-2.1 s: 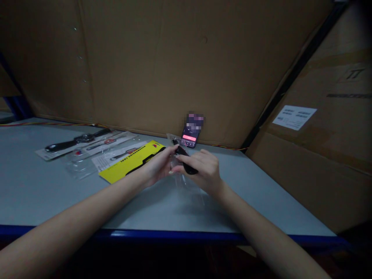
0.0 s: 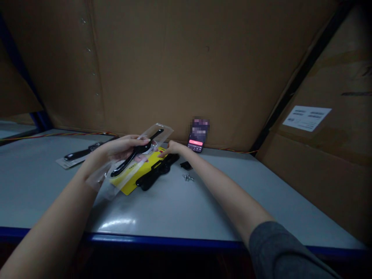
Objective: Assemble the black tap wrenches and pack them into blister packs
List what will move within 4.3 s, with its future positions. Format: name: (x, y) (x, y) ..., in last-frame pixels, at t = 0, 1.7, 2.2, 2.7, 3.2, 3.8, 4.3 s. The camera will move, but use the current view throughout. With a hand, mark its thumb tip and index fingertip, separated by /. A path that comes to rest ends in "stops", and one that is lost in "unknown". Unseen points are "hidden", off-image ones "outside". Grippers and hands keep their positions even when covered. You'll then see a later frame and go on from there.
black two-handled wrench: (139, 149) (138, 144) (135, 142) (139, 142) (141, 143) (140, 142) hidden
clear plastic blister shell: (134, 157) (140, 146) (137, 144) (140, 143) (142, 144) (140, 142) (141, 133)
yellow backing card: (142, 168) (233, 199) (206, 188) (203, 185) (209, 190) (196, 183) (166, 159)
left hand: (149, 144)/(155, 142) (139, 139)/(138, 135) (137, 138)/(135, 134) (143, 138)/(139, 134) (143, 139)/(142, 134) (145, 139)/(143, 133) (167, 147)/(166, 143)
right hand: (160, 156)/(163, 148) (264, 220)/(271, 209) (248, 203)/(258, 185) (240, 201)/(246, 186) (253, 205)/(261, 186) (235, 201)/(247, 184) (168, 189)/(199, 159)

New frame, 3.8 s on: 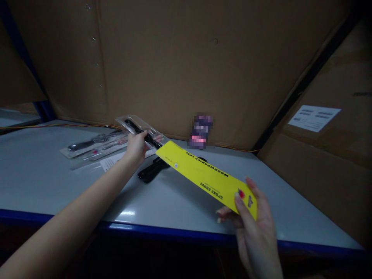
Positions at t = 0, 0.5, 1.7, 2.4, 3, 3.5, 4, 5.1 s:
black two-handled wrench: (144, 135) hidden hidden hidden (115, 101) (103, 118) (89, 139) (89, 139)
clear plastic blister shell: (144, 136) (147, 126) hidden hidden (105, 107) (93, 124) (78, 144) (78, 144)
yellow backing card: (205, 175) (174, 152) (182, 154) (151, 143) (109, 107) hidden hidden hidden
black two-handled wrench: (156, 170) (156, 170) (156, 170) (156, 170) (156, 170) (156, 170) (156, 170) (163, 166)
left hand: (149, 133)/(147, 127) (171, 141)/(170, 137) (172, 139)/(173, 139) (155, 134)/(157, 135) (117, 107)/(124, 98) unknown
right hand: (237, 195)/(249, 180) (172, 182)/(203, 155) (202, 167)/(206, 156) (196, 149)/(192, 149) (196, 153)/(192, 153) (195, 154)/(191, 154) (196, 153)/(192, 154) (187, 163)/(185, 158)

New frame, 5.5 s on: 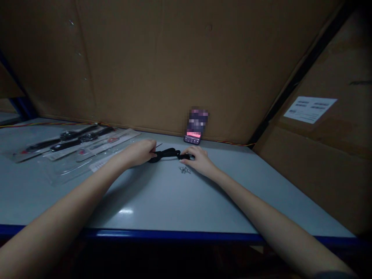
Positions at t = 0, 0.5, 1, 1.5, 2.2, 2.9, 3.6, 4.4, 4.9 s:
black two-handled wrench: (152, 158) (159, 145) (162, 152) (163, 153) (163, 156) (166, 156) (173, 158) (169, 155) (171, 158)
black two-handled wrench: (157, 153) (132, 159) stops
flat metal blade: (183, 157) (183, 157) (183, 157) (182, 157) (188, 154) (174, 152) (176, 155) (171, 151) (173, 155)
small black cap plate: (189, 157) (194, 151) (192, 154) (192, 154) (196, 148) (194, 150) (191, 152) (185, 146) (186, 153)
left hand: (155, 155)/(154, 154) (163, 142)/(162, 140) (165, 149)/(166, 146) (167, 150)/(167, 147) (167, 149)/(172, 153) (171, 154)/(174, 150) (176, 153)/(179, 150) (177, 158)/(176, 151) (173, 155)/(175, 151)
right hand: (181, 161)/(182, 156) (193, 147)/(190, 143) (179, 161)/(189, 156) (180, 161)/(188, 156) (186, 153)/(188, 154) (183, 155)/(172, 149) (178, 154)/(183, 154) (184, 152)/(185, 141) (185, 147)/(187, 146)

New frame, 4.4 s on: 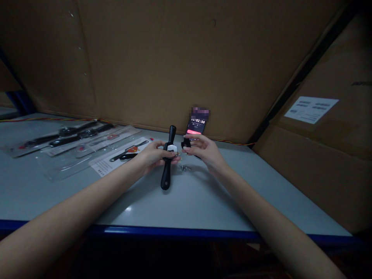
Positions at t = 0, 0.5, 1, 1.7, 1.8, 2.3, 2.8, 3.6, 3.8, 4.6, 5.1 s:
black two-handled wrench: (170, 153) (171, 156) (173, 158) (175, 160) (175, 160) (167, 154) (161, 149) (170, 159) (171, 159) (173, 162) (174, 164)
small black cap plate: (186, 143) (187, 150) (182, 154) (176, 159) (176, 159) (170, 152) (164, 147) (173, 158) (173, 159) hidden hidden
small silver screw: hidden hidden hidden hidden hidden (184, 168) (183, 165) (181, 151) (179, 155) stops
left hand: (178, 155)/(176, 148) (174, 153)/(175, 149) (174, 150)/(181, 151) (176, 154)/(181, 153) (177, 155)/(180, 153) (168, 148)/(174, 149) (164, 147)/(167, 143) (173, 157)/(177, 155) (174, 157)/(177, 153) (177, 159)/(180, 158) (177, 160)/(182, 158)
right hand: (185, 150)/(186, 139) (186, 145)/(188, 144) (182, 149)/(182, 148) (177, 154)/(184, 155) (177, 155)/(183, 155) (187, 144)/(190, 144) (184, 170)/(183, 164) (183, 153)/(180, 153) (180, 156)/(177, 154) (179, 158)/(178, 161) (177, 158)/(176, 157)

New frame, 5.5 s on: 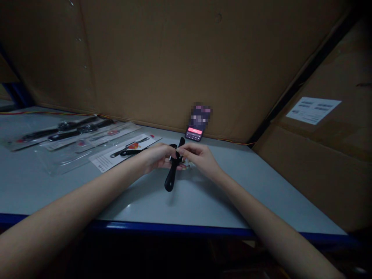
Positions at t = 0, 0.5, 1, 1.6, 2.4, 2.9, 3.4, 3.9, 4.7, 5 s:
left hand: (178, 158)/(184, 155) (181, 163)/(181, 153) (178, 162)/(177, 150) (178, 161)/(181, 153) (179, 160)/(181, 153) (180, 161)/(184, 153) (182, 164)/(184, 153) (179, 160)/(181, 151) stops
right hand: (179, 152)/(178, 154) (182, 156)/(178, 155) (181, 157)/(177, 156) (180, 157)/(182, 156) (181, 155)/(177, 152) (182, 155)/(180, 152) (183, 157)/(181, 149) (182, 156)/(180, 150) (185, 155)/(179, 150) (182, 161)/(181, 156)

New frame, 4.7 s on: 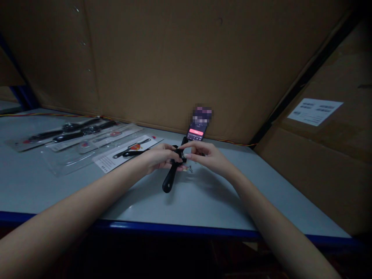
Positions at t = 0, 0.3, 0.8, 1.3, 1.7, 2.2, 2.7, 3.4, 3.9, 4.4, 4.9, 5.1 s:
black two-handled wrench: (178, 160) (177, 161) (179, 162) (179, 160) (178, 158) (178, 159) (178, 161) (179, 156) (178, 150) stops
right hand: (187, 156)/(181, 152) (184, 162)/(182, 157) (183, 159)/(191, 164) (186, 152)/(189, 154) (187, 161)/(181, 151) (189, 159)/(182, 152) (183, 159)/(191, 160) (182, 153)/(188, 160) (181, 149)/(187, 163) (179, 154)/(187, 162) (186, 157)/(187, 159) (185, 158)/(185, 156)

